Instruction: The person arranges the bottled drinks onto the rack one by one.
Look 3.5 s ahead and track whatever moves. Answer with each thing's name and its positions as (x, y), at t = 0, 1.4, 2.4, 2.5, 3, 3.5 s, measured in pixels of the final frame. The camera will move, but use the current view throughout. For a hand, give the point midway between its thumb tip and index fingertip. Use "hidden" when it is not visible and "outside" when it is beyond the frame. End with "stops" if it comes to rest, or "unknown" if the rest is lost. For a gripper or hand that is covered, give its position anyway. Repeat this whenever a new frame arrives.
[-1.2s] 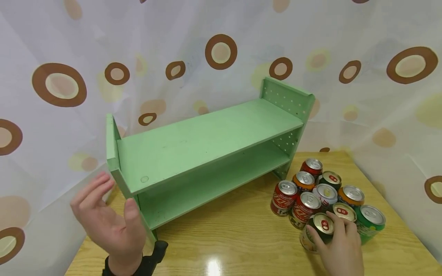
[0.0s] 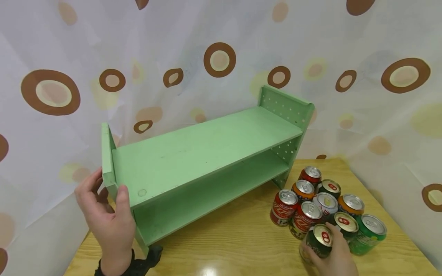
green and white kvass can: (316, 244) (302, 191) (267, 137) (264, 135) (249, 130) (241, 126)
right hand: (316, 230) (303, 177) (271, 126) (267, 123) (253, 119) (243, 116)

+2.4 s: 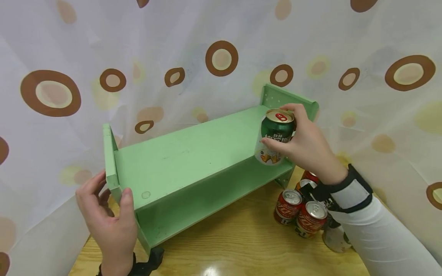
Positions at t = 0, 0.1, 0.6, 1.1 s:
green and white kvass can: (274, 137) (271, 135) (256, 131) (246, 126)
right hand: (276, 125) (272, 123) (257, 119) (247, 116)

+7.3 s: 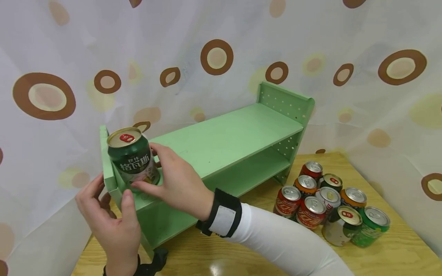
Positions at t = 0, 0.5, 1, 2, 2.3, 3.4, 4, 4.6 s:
right hand: (148, 164) (151, 164) (186, 151) (262, 142) (278, 141) (283, 179) (283, 188) (284, 193)

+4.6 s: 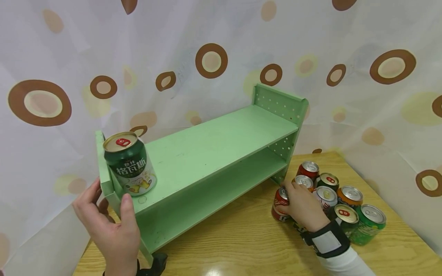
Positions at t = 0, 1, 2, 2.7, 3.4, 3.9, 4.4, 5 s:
red Coca-Cola can with purple band: (282, 204) (282, 204) (283, 197) (287, 185) (293, 170) (290, 154) (285, 137) (268, 125)
right hand: (281, 194) (282, 194) (283, 187) (288, 172) (292, 156) (290, 140) (282, 123) (266, 112)

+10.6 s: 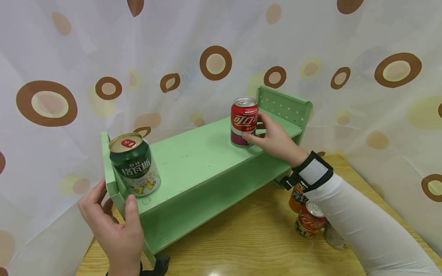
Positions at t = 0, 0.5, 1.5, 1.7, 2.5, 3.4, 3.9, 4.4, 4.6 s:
red Coca-Cola can with purple band: (244, 123) (236, 125) (222, 130) (219, 132) (202, 137) (193, 142) stops
right hand: (250, 124) (244, 128) (231, 133) (228, 133) (211, 139) (203, 144) stops

